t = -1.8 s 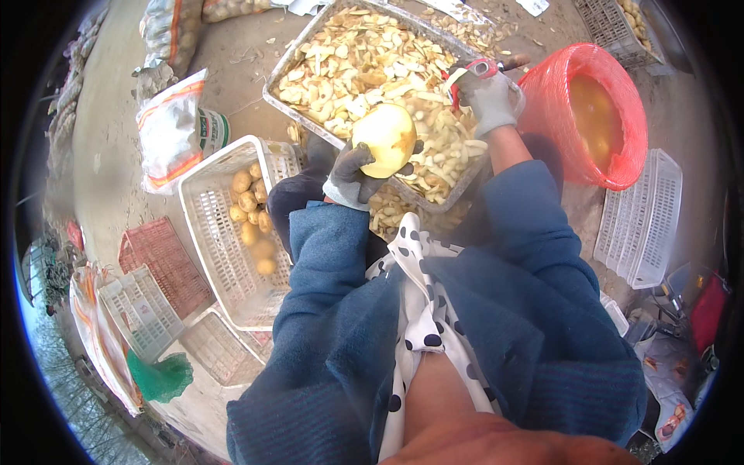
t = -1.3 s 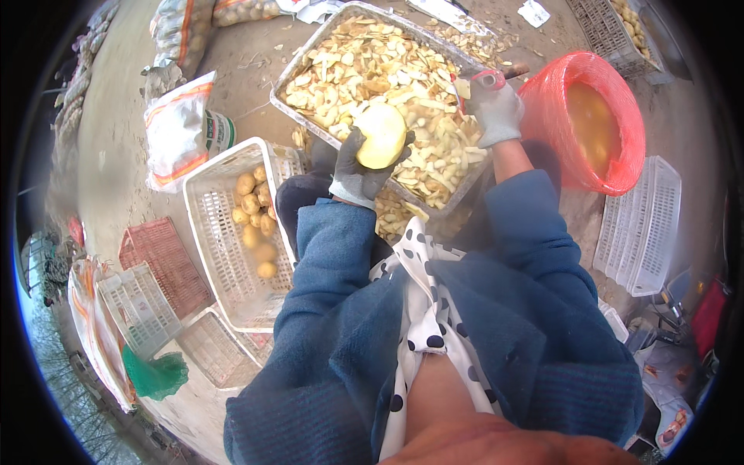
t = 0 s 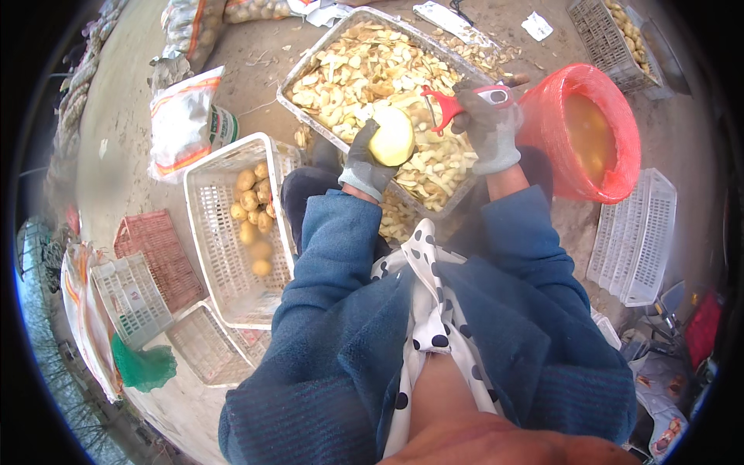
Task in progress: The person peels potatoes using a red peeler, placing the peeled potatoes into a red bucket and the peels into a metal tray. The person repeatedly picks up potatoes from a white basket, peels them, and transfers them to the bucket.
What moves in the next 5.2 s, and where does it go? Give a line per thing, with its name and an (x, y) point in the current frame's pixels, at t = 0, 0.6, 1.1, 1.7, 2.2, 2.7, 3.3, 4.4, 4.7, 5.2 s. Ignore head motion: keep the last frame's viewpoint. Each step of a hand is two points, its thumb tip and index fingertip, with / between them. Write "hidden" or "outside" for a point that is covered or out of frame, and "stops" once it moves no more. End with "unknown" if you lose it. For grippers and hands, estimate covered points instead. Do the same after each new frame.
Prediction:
red peeler: (456, 105) (465, 102) (466, 102) (449, 95) (454, 108) (458, 111) (472, 96) (462, 99) (447, 108) (470, 100)
large oval potato: (391, 136) (401, 152) (403, 147) (412, 148) (409, 151) (398, 151) (395, 139) (380, 134) (365, 128) (378, 134)
left hand: (370, 116)/(396, 105) (385, 140)/(406, 127) (379, 127)/(407, 124) (392, 129)/(420, 120) (395, 153)/(416, 134) (384, 149)/(408, 126) (360, 132)/(397, 115) (354, 121)/(382, 113) (344, 120)/(365, 110) (354, 121)/(383, 111)
right hand: (463, 99)/(460, 97) (466, 88)/(460, 91) (469, 95)/(462, 92) (460, 88)/(461, 90) (452, 101)/(453, 101) (456, 92)/(455, 98) (485, 82)/(472, 90) (460, 93)/(453, 93) (449, 104)/(444, 95) (481, 107)/(472, 95)

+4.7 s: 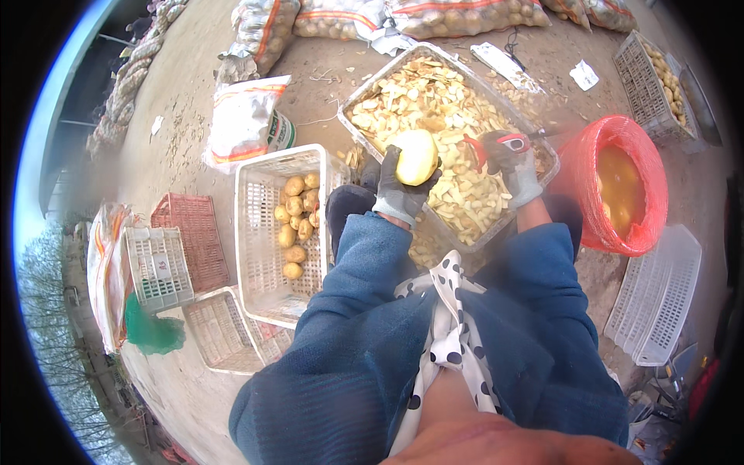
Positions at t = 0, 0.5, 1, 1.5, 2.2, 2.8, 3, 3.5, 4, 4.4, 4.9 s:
red peeler: (489, 148) (510, 143) (513, 143) (513, 147) (500, 170) (499, 166) (501, 154) (510, 147) (508, 179) (495, 167) (488, 169)
large oval potato: (415, 157) (425, 164) (433, 173) (445, 179) (453, 190) (456, 186) (454, 185) (449, 185) (465, 200) (451, 187) (449, 189)
left hand: (397, 147)/(417, 140) (406, 148)/(432, 143) (412, 156)/(443, 152) (423, 157)/(456, 155) (437, 169)/(464, 169) (451, 194)/(468, 173) (449, 190)/(461, 172) (434, 185)/(465, 165) (463, 215)/(475, 179) (459, 212)/(448, 159) (451, 209)/(448, 161)
right hand: (491, 144)/(488, 136) (519, 150)/(513, 138) (517, 135)/(509, 133) (510, 138)/(510, 138) (516, 158)/(507, 151) (508, 149)/(503, 147) (504, 142)/(501, 142) (508, 137)/(509, 139) (514, 163)/(512, 161) (503, 153)/(498, 152) (496, 153)/(495, 151)

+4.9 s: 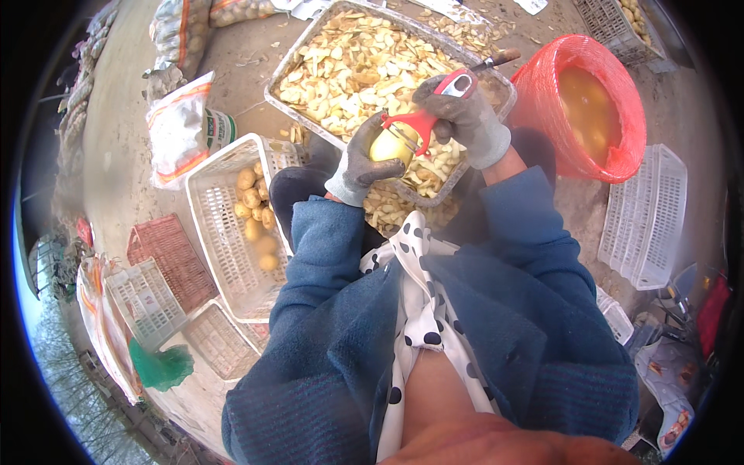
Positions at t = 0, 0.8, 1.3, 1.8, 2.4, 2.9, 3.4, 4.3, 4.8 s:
red peeler: (428, 116) (456, 81) (442, 92) (430, 104) (438, 72) (461, 88) (427, 103) (438, 110) (430, 129)
large oval potato: (393, 145) (399, 149) (382, 137) (392, 140) (398, 124) (404, 108) (583, 118) hidden hidden
small round potato: (269, 263) (269, 263) (269, 263) (269, 263) (269, 263) (269, 263) (269, 263) (277, 261) (282, 255)
left hand: (398, 167)/(387, 115) (392, 165)/(400, 120) (389, 151)/(377, 120) (396, 155)/(384, 124) (408, 143)/(390, 105) (422, 126)/(402, 92) (522, 108)/(516, 79) (283, 255)/(286, 267) (274, 257)/(281, 253)
right hand: (434, 97)/(432, 94) (471, 74)/(464, 68) (429, 89)/(433, 85) (430, 85)/(427, 88) (458, 62)/(453, 64) (450, 80)/(452, 86) (414, 98)/(415, 95) (437, 89)/(435, 96) (438, 126)/(428, 114)

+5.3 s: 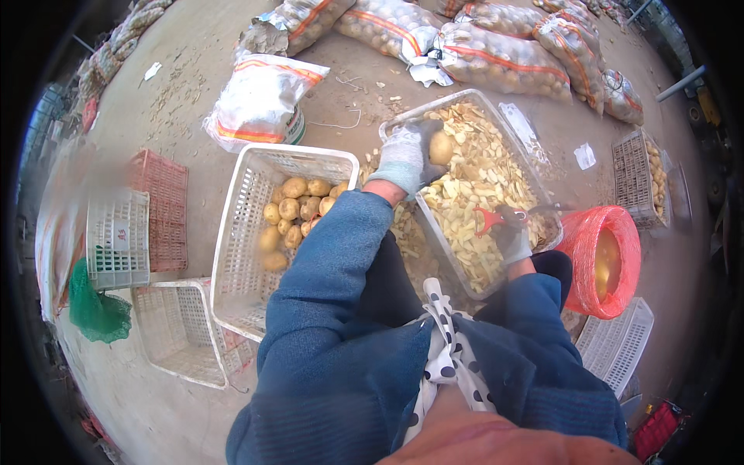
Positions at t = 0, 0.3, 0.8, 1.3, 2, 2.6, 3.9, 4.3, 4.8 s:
red peeler: (495, 217) (498, 211) (468, 222) (475, 217) (479, 216) (462, 221) (472, 208) (464, 211) (469, 216)
small round potato: (441, 148) (439, 185) (436, 227) (428, 229) (420, 231) (432, 229) (435, 222) (426, 222) (414, 226)
left hand: (439, 169)/(431, 134) (451, 223)/(453, 210) (440, 234)/(433, 214) (445, 252)/(429, 225) (434, 246)/(421, 220) (441, 236)/(428, 213) (442, 242)/(432, 214) (435, 236)/(424, 213) (422, 241)/(413, 216)
right hand: (504, 213)/(500, 205) (511, 208)/(507, 200) (481, 209)/(475, 209) (477, 212)/(474, 209) (483, 208)/(480, 206) (472, 208)/(472, 207) (474, 198)/(476, 197) stops

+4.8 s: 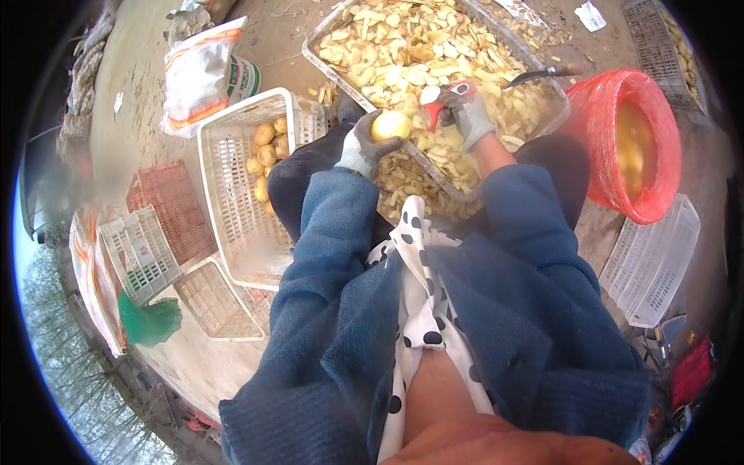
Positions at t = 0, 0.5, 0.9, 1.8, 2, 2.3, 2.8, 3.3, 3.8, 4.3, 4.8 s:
red peeler: (442, 103) (432, 100) (430, 91) (443, 96) (427, 101) (424, 102) (429, 103) (430, 106) (435, 104) (420, 106) (415, 109)
small round potato: (391, 128) (397, 127) (403, 118) (389, 130) (389, 129) (387, 130) (390, 129) stops
left hand: (397, 144)/(385, 118) (406, 137)/(394, 114) (412, 138)/(397, 111) (397, 136)/(387, 116) (400, 140)/(392, 116) (389, 138)/(385, 120) (391, 130)/(387, 117) (405, 150)/(384, 116) (399, 150)/(388, 118) (403, 149)/(390, 117) (410, 151)/(393, 116)
right hand: (444, 84)/(439, 84) (435, 85)/(436, 84) (428, 80)/(429, 77) (440, 84)/(439, 84) (433, 91)/(427, 89) (442, 82)/(427, 85) (442, 88)/(430, 91) (425, 95)/(426, 93) (445, 87)/(433, 90) (426, 94)/(415, 91) (423, 90)/(418, 91)

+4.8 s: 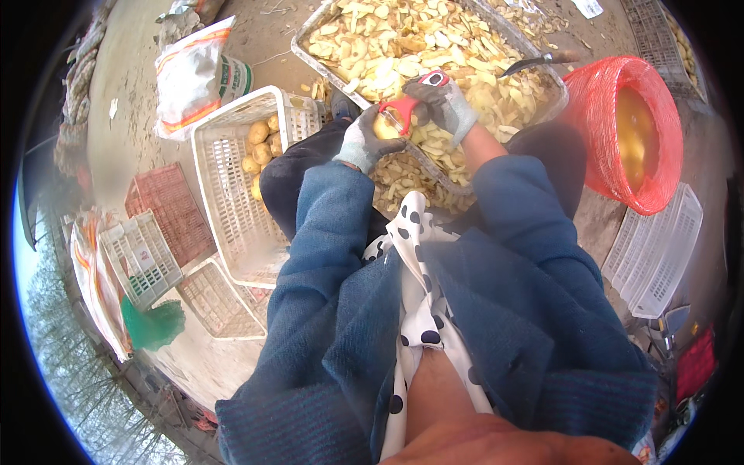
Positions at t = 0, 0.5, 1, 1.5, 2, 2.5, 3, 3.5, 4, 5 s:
red peeler: (409, 102) (435, 104) (428, 95) (435, 81) (471, 76) (487, 72) (485, 77) (495, 93) (481, 83) (514, 79)
small round potato: (389, 124) (389, 125) (382, 122) (373, 95) (410, 137) (426, 132) (446, 107) (448, 115) (434, 102) (455, 114)
left hand: (405, 145)/(387, 110) (396, 140)/(388, 112) (384, 132)/(381, 108) (358, 108)/(369, 72) (394, 143)/(422, 100) (416, 138)/(428, 85) (438, 110)/(451, 86) (441, 118)/(459, 99) (413, 90)/(441, 80) (441, 120)/(461, 90)
right hand: (416, 82)/(412, 84) (438, 85)/(429, 87) (432, 84)/(428, 82) (450, 68)/(439, 66) (466, 70)/(471, 73) (494, 55)/(488, 56) (495, 58)/(489, 58) (516, 68)/(503, 73) (496, 71)/(493, 70) (522, 74)/(522, 73)

